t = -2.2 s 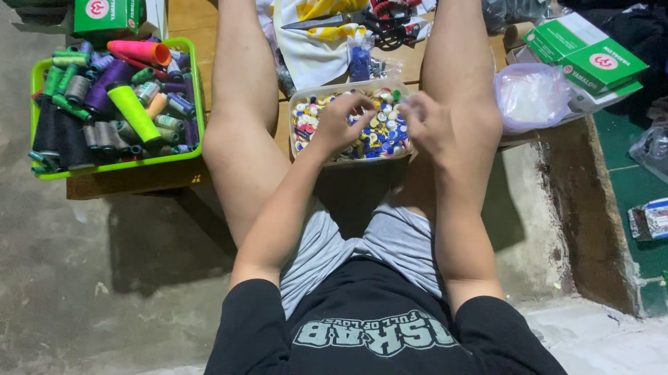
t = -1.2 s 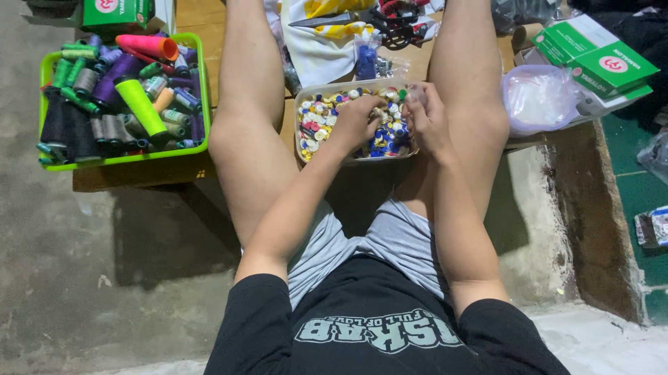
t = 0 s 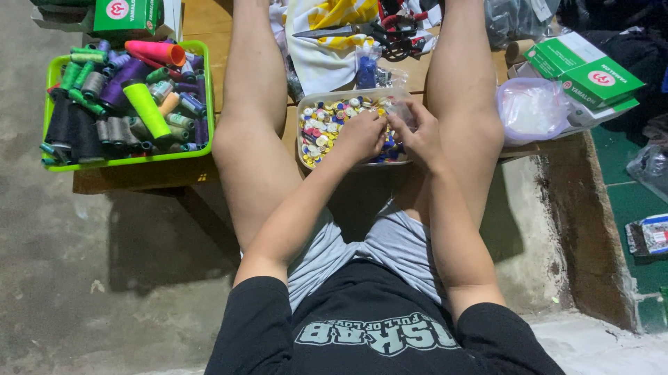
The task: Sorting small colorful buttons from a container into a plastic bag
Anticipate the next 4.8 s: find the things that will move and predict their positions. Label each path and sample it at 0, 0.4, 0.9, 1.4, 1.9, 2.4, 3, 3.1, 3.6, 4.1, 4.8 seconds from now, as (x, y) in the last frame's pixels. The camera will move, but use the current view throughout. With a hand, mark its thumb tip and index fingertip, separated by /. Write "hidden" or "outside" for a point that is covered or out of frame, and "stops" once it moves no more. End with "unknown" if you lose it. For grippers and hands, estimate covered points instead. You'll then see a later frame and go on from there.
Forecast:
small clear plastic bag: (399, 111) (391, 115) (388, 117) (432, 102) (422, 105) (419, 107) (401, 111) (398, 111) (396, 112) (397, 113) (410, 106)
left hand: (384, 136)/(380, 131) (379, 104)/(375, 93) (376, 100)/(384, 94) (399, 156)/(407, 144) (388, 152)/(394, 143) (373, 107)/(371, 94) (365, 107)/(369, 91) (363, 107)/(368, 93) (354, 85)/(338, 120) (363, 122)/(360, 108) (399, 165)/(392, 170)
right hand: (390, 116)/(395, 103) (377, 121)/(387, 107) (372, 122)/(381, 107) (427, 93)/(428, 90) (412, 98)/(416, 96) (413, 98)/(413, 96) (388, 110)/(392, 103) (385, 113)/(390, 105) (384, 113)/(389, 106) (384, 114)/(389, 106) (396, 99)/(398, 96)

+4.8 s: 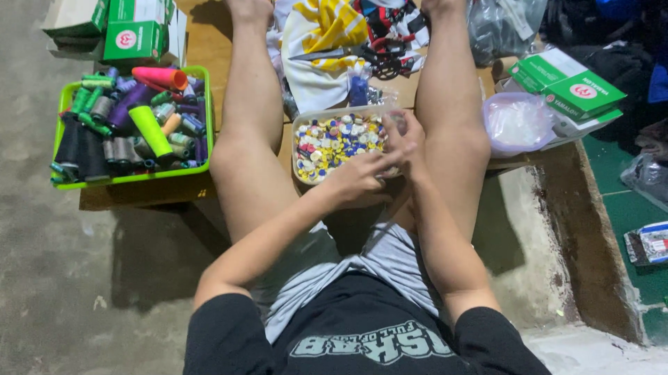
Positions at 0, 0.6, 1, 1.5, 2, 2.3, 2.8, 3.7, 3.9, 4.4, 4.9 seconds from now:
small clear plastic bag: (398, 122) (413, 119) (400, 124) (380, 129) (380, 129) (383, 128) (380, 132) (367, 141) (371, 140) (393, 124) (389, 126)
left hand: (388, 178)/(381, 183) (395, 182)/(401, 181) (342, 115)/(348, 108) (348, 130)/(349, 128) (351, 132)/(351, 127) (332, 121)/(339, 110) (347, 130)/(346, 129) (360, 134)/(360, 128) (362, 135)/(363, 134) (333, 113)/(335, 110) (345, 138)/(342, 135)
right hand: (384, 115)/(386, 113) (405, 111)/(408, 106) (388, 120)/(388, 121) (363, 135)/(377, 112) (359, 129)/(369, 115) (362, 130)/(373, 117) (358, 139)/(370, 117) (355, 149)/(357, 127) (358, 146)/(359, 125) (382, 120)/(385, 114) (373, 122)/(381, 114)

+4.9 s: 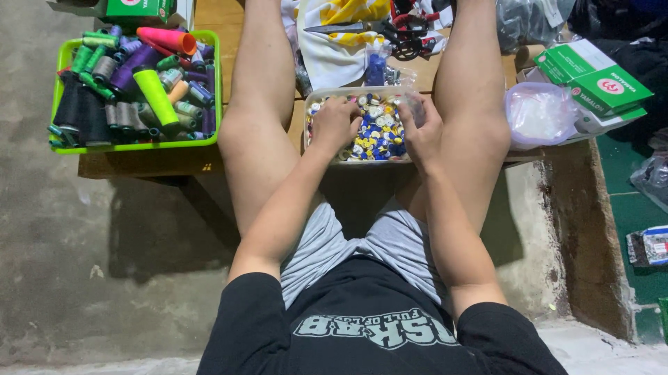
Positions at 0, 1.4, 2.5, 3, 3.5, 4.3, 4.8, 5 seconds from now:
small clear plastic bag: (412, 108) (386, 122) (402, 113) (399, 115) (395, 113) (386, 122) stops
left hand: (360, 118)/(356, 116) (378, 111)/(377, 101) (367, 122)/(369, 114) (370, 121)/(366, 118) (370, 114)/(366, 110) (375, 109)/(375, 97) (376, 116)/(383, 109) (378, 117)/(382, 120)
right hand: (396, 103)/(404, 95) (373, 127)/(378, 105) (387, 108)/(395, 105) (381, 111)/(392, 99) (382, 115)/(388, 101) (376, 135)/(381, 106) stops

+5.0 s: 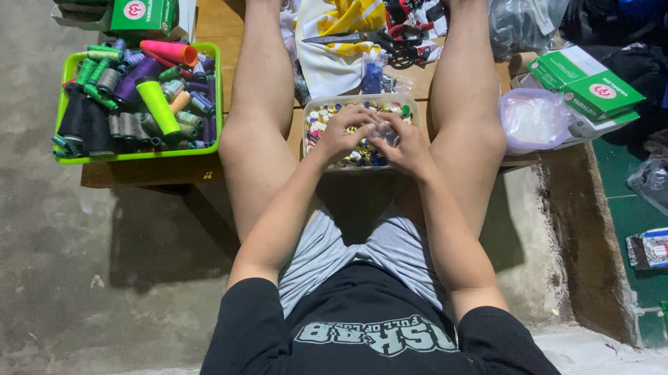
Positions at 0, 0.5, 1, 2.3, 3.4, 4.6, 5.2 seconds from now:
small clear plastic bag: (383, 131) (404, 119) (416, 113) (380, 124) (381, 128) (425, 113) (418, 113)
left hand: (374, 124)/(378, 127) (374, 114)/(371, 107) (373, 137)/(373, 130) (372, 114)/(373, 107) (377, 127)/(377, 124) (374, 142)/(374, 133) (346, 122)/(357, 118)
right hand: (371, 140)/(374, 115) (389, 119)/(393, 112) (410, 105)/(412, 99) (370, 132)/(370, 111) (373, 132)/(374, 124) (419, 104)/(414, 104) (411, 105)/(408, 108)

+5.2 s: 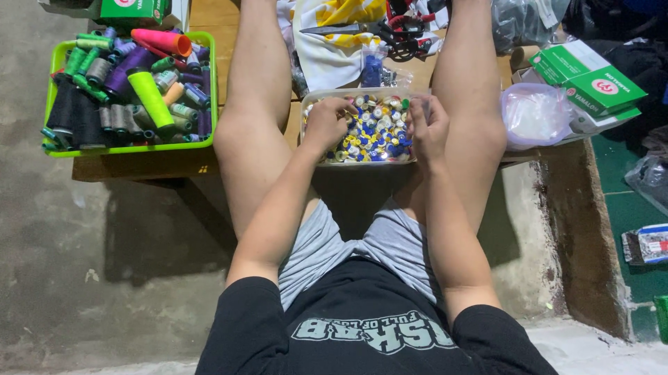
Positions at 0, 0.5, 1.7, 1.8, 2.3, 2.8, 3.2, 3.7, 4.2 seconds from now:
small clear plastic bag: (420, 108) (403, 113) (406, 112) (412, 110) (400, 113) (383, 120) (383, 125) (395, 116) (392, 116)
left hand: (345, 116)/(356, 112) (354, 123)/(352, 122) (352, 100)/(357, 93) (355, 105)/(364, 99) (360, 117)/(358, 111) (375, 112)/(373, 104) (377, 111)/(381, 117) (370, 106)/(377, 100) (370, 121)/(374, 109)
right hand: (412, 99)/(409, 102) (383, 108)/(391, 100) (388, 112)/(391, 110) (395, 108)/(402, 106) (376, 116)/(396, 103) (372, 128)/(380, 111) (371, 132)/(374, 113) (382, 118)/(385, 108) (382, 120)/(386, 113)

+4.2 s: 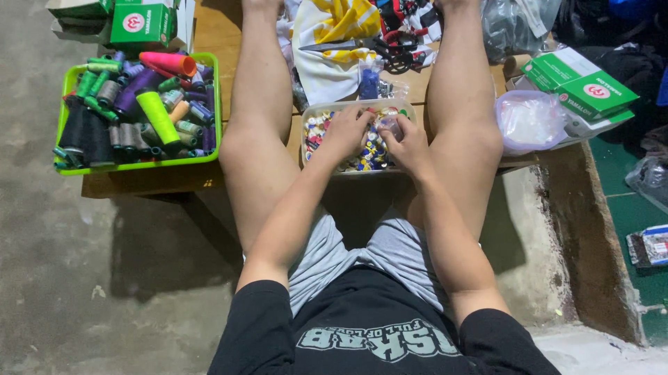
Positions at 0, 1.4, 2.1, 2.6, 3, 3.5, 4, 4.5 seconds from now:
small clear plastic bag: (388, 125) (389, 123) (385, 127) (382, 130) (381, 131) (377, 133) (380, 130) (387, 123)
left hand: (368, 130)/(371, 118) (365, 129)/(363, 126) (367, 133)/(363, 126) (362, 134)/(366, 127) (363, 126)/(368, 118) (365, 126)/(377, 118) (351, 139)/(350, 135) (362, 116)/(363, 110)
right hand: (378, 128)/(382, 121) (379, 124)/(384, 119) (374, 131)/(376, 122) (374, 137)/(379, 125) (374, 138)/(378, 125) (373, 141)/(374, 124) (371, 137)/(375, 124) (375, 130)/(384, 103)

